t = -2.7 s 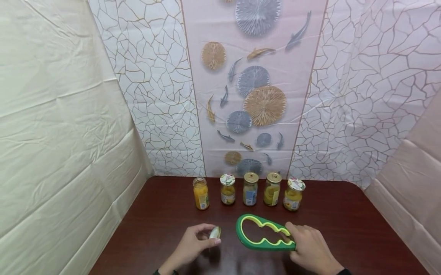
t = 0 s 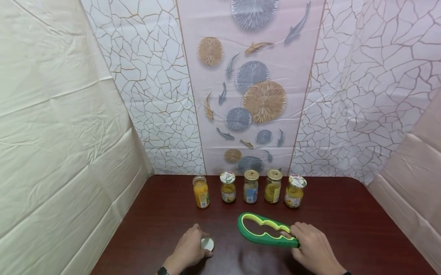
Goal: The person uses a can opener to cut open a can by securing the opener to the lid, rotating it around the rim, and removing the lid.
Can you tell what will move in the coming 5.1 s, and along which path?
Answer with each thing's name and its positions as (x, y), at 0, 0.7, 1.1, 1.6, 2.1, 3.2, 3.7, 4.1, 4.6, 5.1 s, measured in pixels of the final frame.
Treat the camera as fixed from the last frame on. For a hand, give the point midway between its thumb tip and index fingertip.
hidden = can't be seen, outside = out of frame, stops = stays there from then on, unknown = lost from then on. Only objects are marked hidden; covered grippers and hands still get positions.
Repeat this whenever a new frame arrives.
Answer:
green and yellow jar opener: (269, 231) (273, 226) (274, 226) (273, 226) (273, 227) (273, 224) (273, 225) (275, 225) (280, 217) (281, 214)
small gold lid with white inside: (207, 244) (207, 240) (208, 232) (205, 219) (203, 210) stops
left hand: (217, 244) (217, 240) (217, 232) (214, 220) (212, 211) (211, 208) (211, 208) (211, 207) (209, 209) (214, 216)
right hand: (298, 239) (301, 236) (303, 236) (300, 235) (300, 236) (298, 235) (297, 235) (299, 234) (308, 232) (309, 231)

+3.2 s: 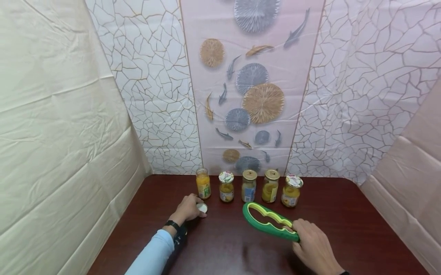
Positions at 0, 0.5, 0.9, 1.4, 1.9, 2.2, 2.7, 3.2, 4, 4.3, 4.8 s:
green and yellow jar opener: (271, 222) (272, 222) (273, 223) (278, 215) (279, 213) (278, 213) (279, 210) (278, 207) (267, 204) (264, 200) (254, 196)
short glass jar of yellow fruit: (227, 191) (227, 191) (227, 191) (227, 191) (227, 191) (227, 191) (227, 191) (227, 191) (227, 189) (228, 193) (238, 210)
white patterned jar lid: (226, 176) (226, 176) (226, 176) (226, 176) (226, 176) (226, 176) (226, 176) (226, 176) (226, 176) (228, 182) (239, 193)
left hand: (210, 208) (210, 208) (210, 206) (208, 208) (213, 215) (218, 217) (220, 214) (226, 200) (234, 183) (233, 187) (247, 204)
right hand: (296, 232) (295, 232) (297, 232) (305, 230) (306, 228) (306, 229) (307, 229) (304, 225) (296, 216) (293, 212) (283, 203)

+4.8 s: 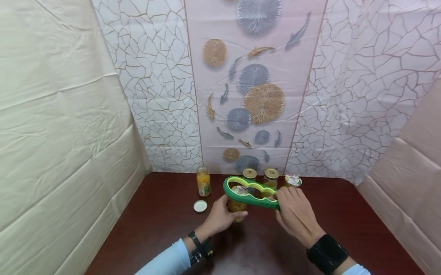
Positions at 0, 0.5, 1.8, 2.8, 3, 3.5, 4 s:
green and yellow jar opener: (254, 193) (251, 195) (249, 202) (249, 205) (250, 206) (250, 208) (252, 210)
short glass jar of yellow fruit: (238, 208) (242, 211) (245, 217) (247, 220) (247, 221) (247, 223) (248, 226)
white patterned jar lid: (239, 191) (247, 196) (250, 202) (252, 205) (253, 206) stops
left hand: (247, 202) (253, 207) (257, 209) (257, 211) (258, 213) (259, 216) (258, 217)
right hand: (283, 201) (280, 200) (277, 206) (273, 207) stops

